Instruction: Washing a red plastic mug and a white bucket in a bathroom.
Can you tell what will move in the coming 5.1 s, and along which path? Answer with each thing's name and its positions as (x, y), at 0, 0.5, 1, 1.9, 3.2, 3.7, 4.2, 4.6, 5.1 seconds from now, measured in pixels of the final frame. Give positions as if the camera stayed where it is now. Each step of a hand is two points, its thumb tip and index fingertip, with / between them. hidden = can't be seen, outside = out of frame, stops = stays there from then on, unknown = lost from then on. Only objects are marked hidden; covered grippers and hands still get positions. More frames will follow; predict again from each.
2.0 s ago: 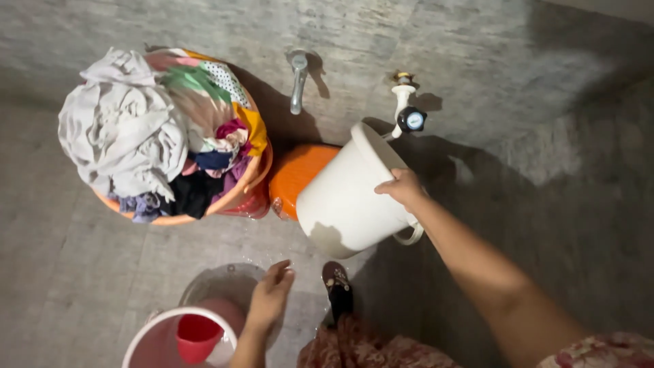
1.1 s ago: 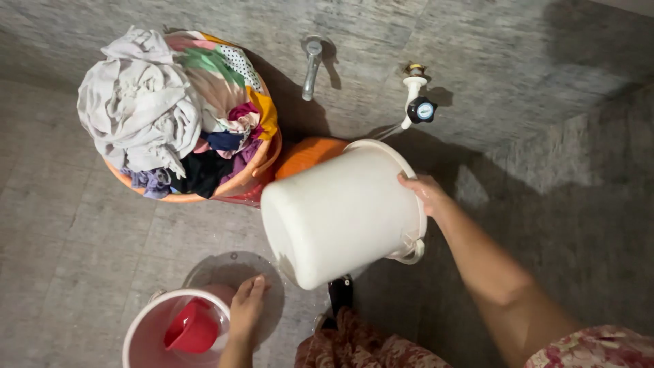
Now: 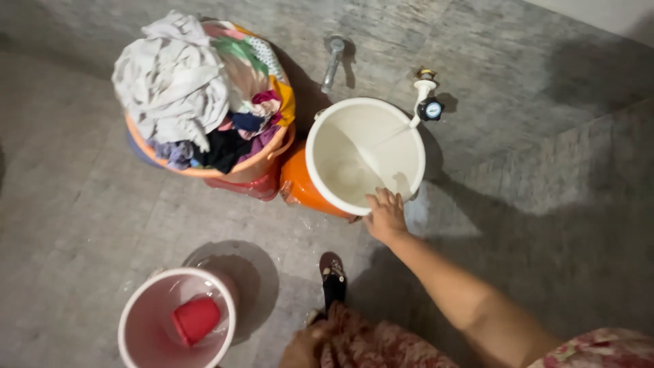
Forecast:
left hand: (317, 331)/(319, 315) (303, 367)/(303, 350) (232, 349)/(213, 330) outside unknown
right hand: (366, 220)/(368, 197) (368, 287)/(367, 287) (312, 266)/(313, 265) outside unknown

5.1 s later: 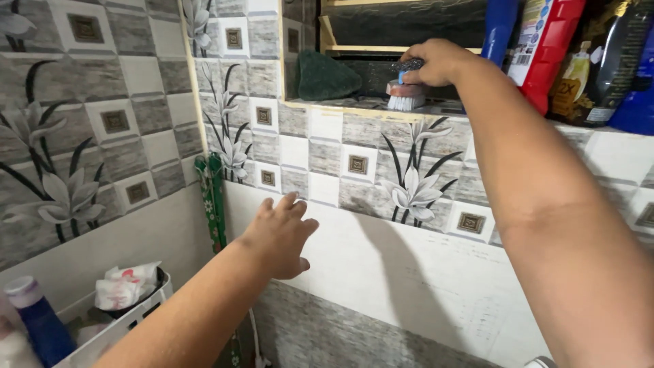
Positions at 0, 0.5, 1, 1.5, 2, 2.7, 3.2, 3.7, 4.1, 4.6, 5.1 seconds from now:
dark blue-grey scrubber: (411, 64) (413, 36) (404, 62) (348, 153) outside hidden outside hidden hidden hidden hidden
left hand: (305, 268)/(311, 225) (330, 236)/(332, 197) (338, 244)/(342, 204) (297, 300)/(296, 246) outside unknown
right hand: (405, 80)/(404, 59) (418, 43)/(412, 26) (395, 80)/(395, 59) (352, 147)/(355, 148) outside unknown

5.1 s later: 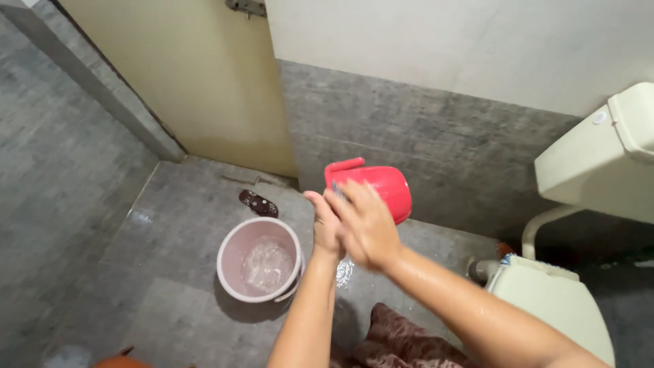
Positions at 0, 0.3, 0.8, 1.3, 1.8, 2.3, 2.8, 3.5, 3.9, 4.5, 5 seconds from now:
red plastic mug: (373, 194) (377, 184) (373, 169) (347, 189) (334, 194) (327, 189) (332, 199) (331, 197) (347, 198) (363, 206) (335, 196)
dark blue-grey scrubber: (337, 189) (345, 163) (360, 143) (386, 154) (362, 163) (364, 156) (347, 189) (366, 167) (345, 165) (343, 168) (342, 173)
left hand: (309, 193)/(350, 181) (321, 183)/(351, 170) (342, 162)/(357, 161) (308, 181)/(321, 173) (296, 188)/(307, 184) (290, 185)/(298, 185) (290, 195)/(303, 192) (291, 194)/(303, 192) (322, 194)/(331, 195) (330, 195)/(339, 192) (315, 174)/(333, 175)
right hand: (335, 217)/(332, 190) (343, 181)/(341, 169) (363, 156)/(362, 146) (397, 165)/(391, 143) (364, 176)/(362, 163) (366, 166)/(367, 156) (368, 194)/(356, 181) (371, 162)/(366, 175) (358, 159)/(355, 157) (345, 220)/(338, 168) (338, 227)/(345, 166)

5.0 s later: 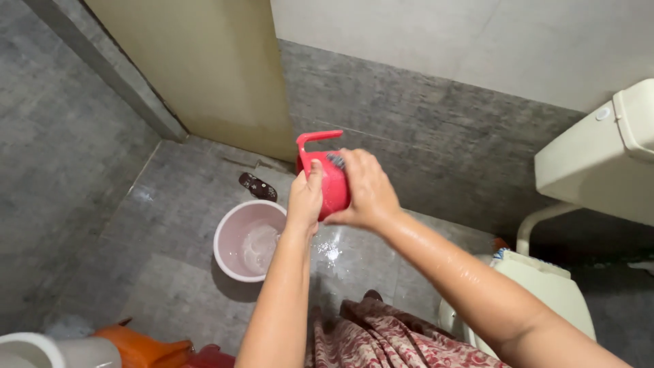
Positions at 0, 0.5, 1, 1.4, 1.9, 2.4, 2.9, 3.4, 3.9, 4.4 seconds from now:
red plastic mug: (329, 184) (350, 197) (378, 196) (368, 201) (377, 194) (393, 191) (390, 188) (396, 185) (397, 176) (376, 181)
dark blue-grey scrubber: (336, 160) (342, 161) (378, 153) (362, 178) (387, 137) (375, 134) (372, 138) (374, 134) (377, 130) (379, 125)
left hand: (308, 161)/(328, 163) (320, 158)/(348, 169) (368, 183)/(369, 175) (371, 184)/(372, 177) (368, 197)/(370, 188) (378, 189)/(375, 186) (375, 181)/(372, 180) (377, 166)/(376, 167) (374, 167)/(370, 167) (346, 128)/(341, 160)
right hand: (330, 216)/(339, 154) (336, 214)/(342, 159) (366, 181)/(364, 145) (365, 220)/(367, 160) (392, 143)/(386, 134) (379, 131)/(372, 140) (374, 134)/(366, 137) (374, 137)/(370, 139) (383, 104)/(387, 125) (379, 111)/(375, 122)

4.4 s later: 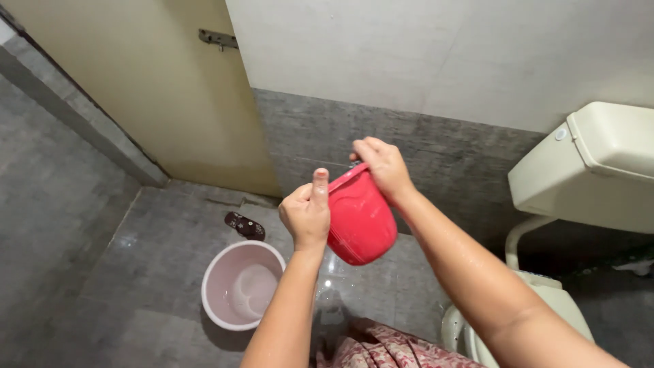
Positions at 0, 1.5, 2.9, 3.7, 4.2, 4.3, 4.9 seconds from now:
red plastic mug: (358, 217) (344, 201) (363, 190) (349, 192) (344, 190) stops
dark blue-grey scrubber: (355, 164) (335, 174) hidden hidden hidden hidden (313, 194)
left hand: (323, 170)/(322, 199) (336, 191)/(329, 182) (322, 178)/(337, 181) (293, 174)/(330, 178) (290, 174)/(326, 175) (288, 174)/(325, 174) (282, 170)/(322, 171)
right hand: (352, 151)/(350, 160) (333, 175)/(338, 168) (338, 194)/(330, 167) (326, 224)/(320, 191) (322, 224)/(315, 182) (320, 220)/(312, 184) (318, 230)/(312, 189)

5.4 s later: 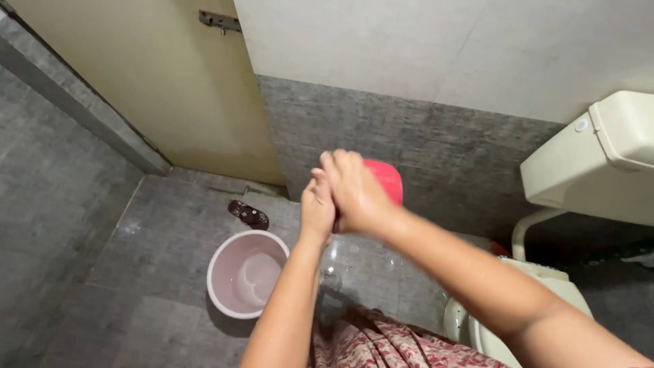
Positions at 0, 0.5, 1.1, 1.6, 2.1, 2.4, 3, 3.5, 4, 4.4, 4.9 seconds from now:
red plastic mug: (373, 184) (354, 177) (340, 186) (338, 189) (344, 185) (352, 180) (344, 192) (342, 201) (341, 191) (341, 195) (350, 191)
dark blue-grey scrubber: hidden hidden (368, 142) (358, 145) (352, 145) (327, 178) (371, 149) (370, 155) (369, 151) (365, 157) (387, 143)
left hand: (317, 172)/(337, 179) (316, 172)/(330, 166) (309, 176)/(321, 167) (314, 180)/(328, 171) (318, 180)/(331, 174) (318, 183)/(334, 180) (340, 204)/(343, 179) (320, 188)/(337, 182) (328, 185)/(347, 177) (338, 190)/(353, 186) (352, 225)/(356, 217)
right hand: (335, 207)/(326, 164) (344, 187)/(336, 166) (375, 158)/(367, 141) (361, 152)/(355, 141) (365, 143)/(356, 140) (345, 198)/(340, 175) (370, 161)/(362, 141) (381, 172)/(374, 160) (359, 153)/(357, 144) (367, 163)/(363, 154) (393, 140)/(386, 140)

